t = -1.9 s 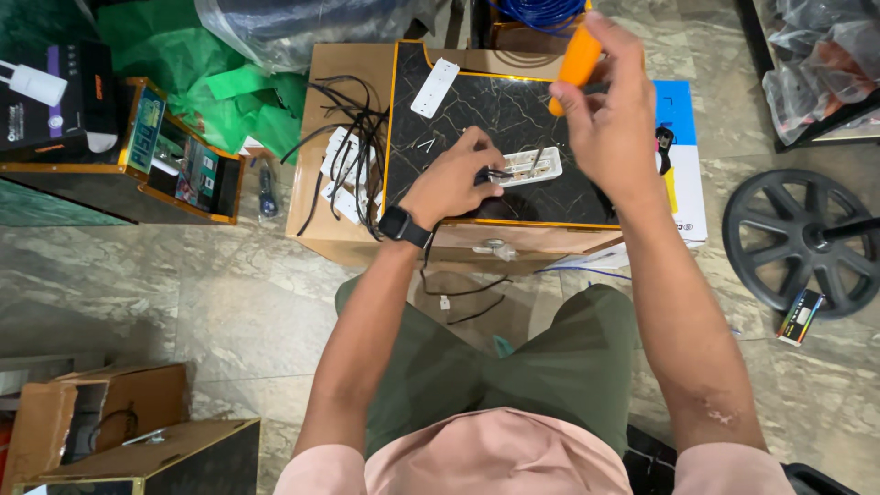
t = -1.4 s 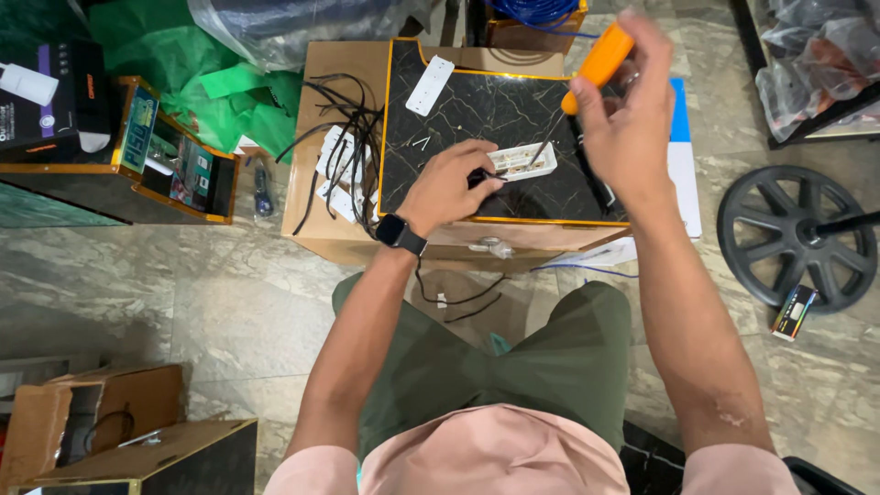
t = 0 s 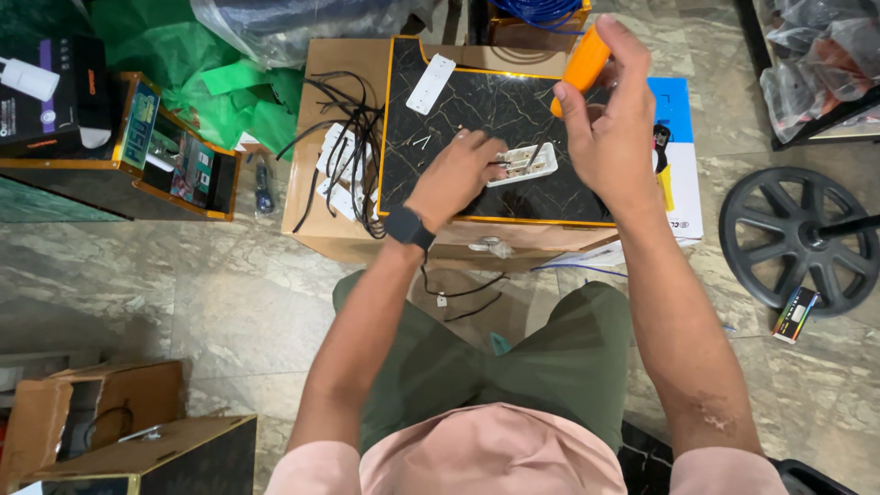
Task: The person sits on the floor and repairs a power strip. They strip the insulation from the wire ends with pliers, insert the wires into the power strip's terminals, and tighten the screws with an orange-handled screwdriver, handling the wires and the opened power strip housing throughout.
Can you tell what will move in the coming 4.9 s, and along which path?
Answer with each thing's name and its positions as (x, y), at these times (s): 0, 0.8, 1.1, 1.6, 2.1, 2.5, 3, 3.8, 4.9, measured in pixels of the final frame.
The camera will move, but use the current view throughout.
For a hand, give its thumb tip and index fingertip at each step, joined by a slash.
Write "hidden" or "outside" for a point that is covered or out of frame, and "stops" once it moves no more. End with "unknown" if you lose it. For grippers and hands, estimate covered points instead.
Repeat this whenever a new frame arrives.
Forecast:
orange-handled screwdriver: (569, 89) (570, 88) (564, 86) (564, 83) (564, 87) (565, 87) (555, 82) (553, 80) (548, 67)
black power cord: (425, 272) (430, 272) (427, 272) (426, 271) (433, 268) (430, 267) (430, 271) (429, 269) (431, 255)
left hand: (503, 173)/(502, 154) (487, 169)/(493, 159) (491, 164)/(496, 152) (494, 157)/(497, 153) (492, 160)/(496, 157) (489, 158)/(494, 155) (490, 156)/(496, 151) (491, 156)/(496, 152) (492, 173)/(495, 157)
right hand: (559, 86)/(605, 30) (561, 90)/(603, 31) (552, 88)/(593, 26) (553, 84)/(595, 18) (553, 88)/(592, 24) (558, 85)/(602, 24) (552, 75)/(596, 23) (549, 76)/(591, 21) (545, 1)/outside

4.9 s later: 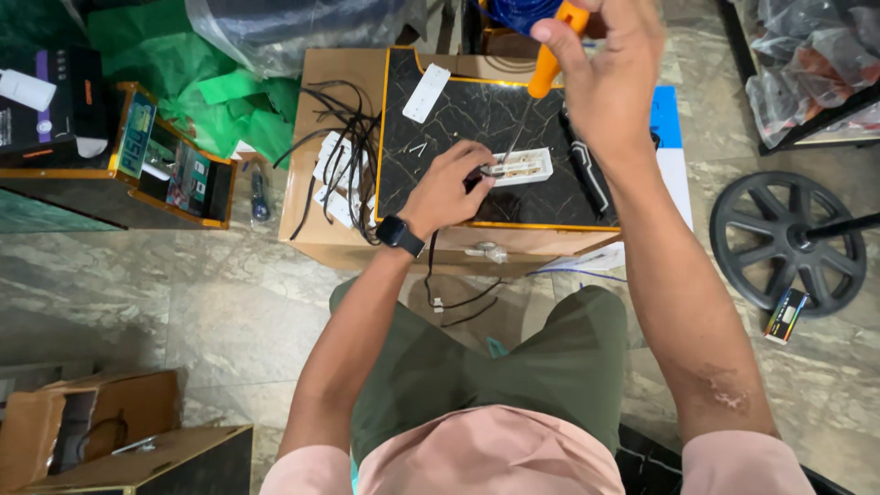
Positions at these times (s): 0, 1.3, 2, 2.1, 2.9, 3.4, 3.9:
black power cord: (430, 261) (427, 276) (425, 264) (427, 265) (417, 266) (420, 272) (427, 285)
right hand: (539, 18)/(571, 5) (549, 33)/(558, 12) (558, 33)/(562, 5) (559, 33)/(563, 13) (538, 40)/(561, 25) (537, 47)/(565, 15) (539, 48)/(572, 25)

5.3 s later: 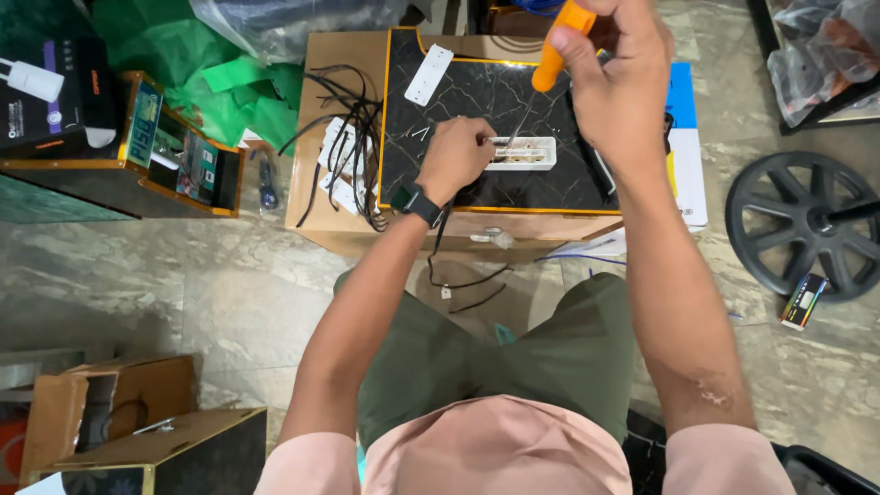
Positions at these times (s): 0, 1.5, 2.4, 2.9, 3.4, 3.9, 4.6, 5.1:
orange-handled screwdriver: (549, 73) (570, 136) (551, 121) stops
opened white power strip: (521, 153) (536, 153) (499, 168) (490, 153) (486, 154) (421, 148) (392, 127) (383, 129)
short black wire piece: (311, 198) (311, 198) (311, 198) (311, 198) (311, 198) (301, 184) (289, 166) (253, 141)
black power cord: (435, 252) (430, 281) (457, 243) stops
left hand: (487, 143)/(490, 138) (511, 176)/(517, 152) (410, 151)/(414, 140) (397, 139)/(399, 131) (362, 110)/(363, 102) (292, 163)/(291, 159) (288, 188)/(286, 185) (276, 164)/(271, 159)
right hand: (549, 20)/(576, 7) (570, 189)/(564, 173) (531, 180)/(528, 152) (527, 153)/(525, 141) (531, 168)/(522, 131) (500, 166)/(494, 125) (489, 157)/(486, 123) (479, 149)/(465, 132)

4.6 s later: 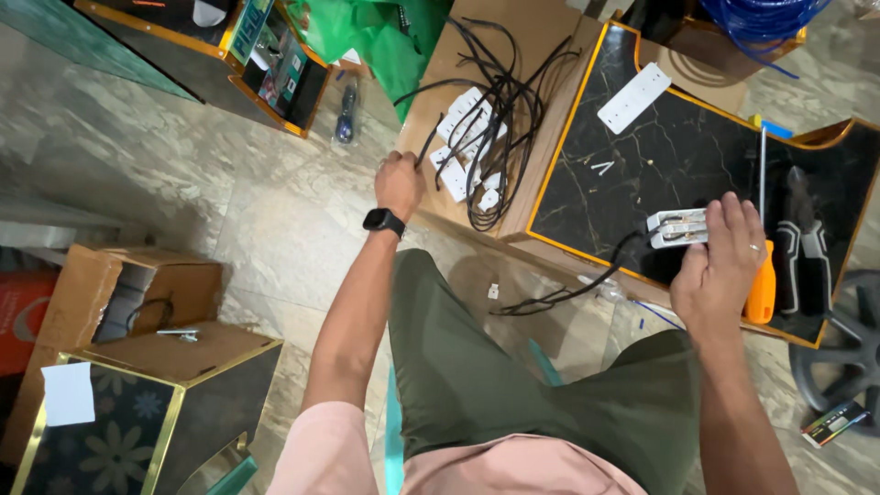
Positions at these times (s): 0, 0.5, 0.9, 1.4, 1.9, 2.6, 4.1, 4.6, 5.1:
opened white power strip: (679, 227) (693, 243) (868, 299) outside stops
short black wire piece: (428, 142) (410, 108) (601, 157) (761, 256) (786, 251) (774, 263) (733, 325) (781, 291) (793, 256)
left hand: (418, 164)/(416, 160) (424, 141)/(418, 132) (601, 142)/(593, 128) (747, 224)/(746, 219) (772, 204)/(774, 192) (753, 265)/(754, 263) (743, 255)/(738, 263) (724, 212)/(722, 222) (734, 201)/(736, 213)
right hand: (697, 247)/(711, 208) (690, 234)/(690, 214) (704, 256)/(725, 233) (758, 275)/(782, 262) (774, 270)/(790, 262) (804, 258)/(809, 239) (785, 279)/(797, 283) (850, 315)/outside (857, 274)/outside

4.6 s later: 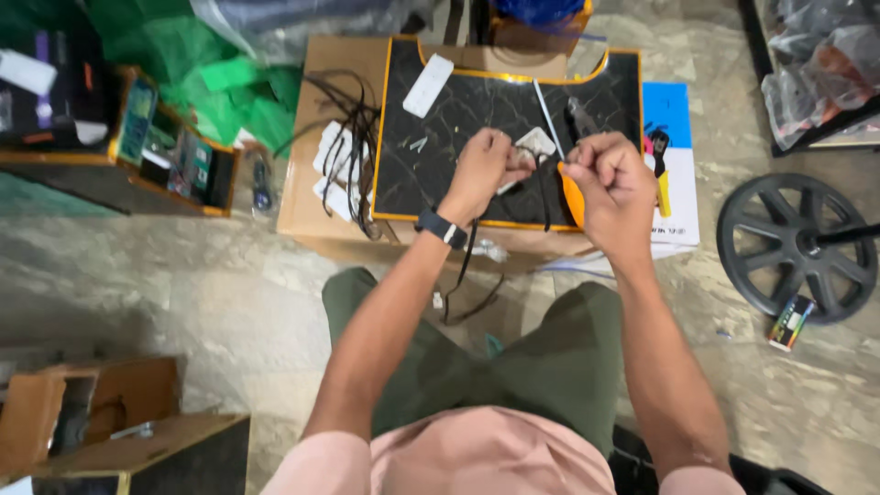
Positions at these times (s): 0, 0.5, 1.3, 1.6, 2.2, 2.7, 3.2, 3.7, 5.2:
black and grey pliers: (580, 124) (580, 124) (588, 145) (622, 130) (604, 153) (599, 150) (588, 146) (582, 146) (568, 148)
short black wire piece: (539, 175) (536, 145) (499, 135) (504, 144) (516, 144) (514, 137) (516, 139) (516, 140) (537, 147)
left hand: (505, 136)/(511, 146) (495, 122)/(510, 133) (518, 138)/(521, 132) (525, 147)/(530, 134) (546, 140)/(547, 151) (553, 129)/(550, 145) (553, 136)/(547, 149) (555, 137)/(545, 148) (551, 162)/(534, 157)
right hand: (567, 168)/(606, 177) (579, 139)/(602, 146) (585, 182)/(608, 165) (625, 147)/(616, 149) (602, 186)/(600, 155) (605, 198)/(593, 164) (592, 202)/(586, 173) (589, 200)/(581, 174) (572, 205)/(570, 178)

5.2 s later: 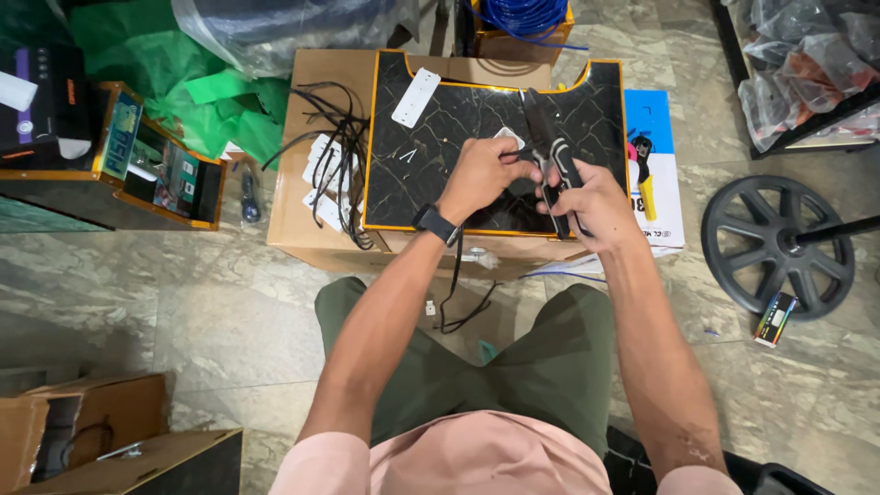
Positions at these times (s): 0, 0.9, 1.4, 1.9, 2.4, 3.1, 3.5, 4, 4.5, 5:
black and grey pliers: (549, 154) (595, 145) (569, 161) (558, 160) (558, 158) (555, 165) (565, 170) (570, 174) (578, 153) (574, 154)
short black wire piece: (520, 154) (519, 150) (519, 148) (518, 142) (519, 140) (520, 140) (531, 155) (525, 151) (525, 133) (490, 134)
left hand: (534, 169)/(517, 163) (529, 142)/(523, 149) (533, 150)/(528, 151) (530, 151)/(527, 152) (531, 152)/(526, 152) (533, 152)/(527, 152) (543, 169)/(531, 165) (542, 161)/(502, 170) (539, 144)/(508, 161) (502, 131)/(493, 121)
right hand: (556, 210)/(552, 184) (593, 197)/(584, 148) (582, 216)/(582, 137) (572, 216)/(580, 139) (571, 215)/(579, 139) (562, 215)/(554, 150) (561, 206)/(550, 163) (573, 206)/(558, 165) (569, 182)/(588, 157) (518, 186)/(515, 154)

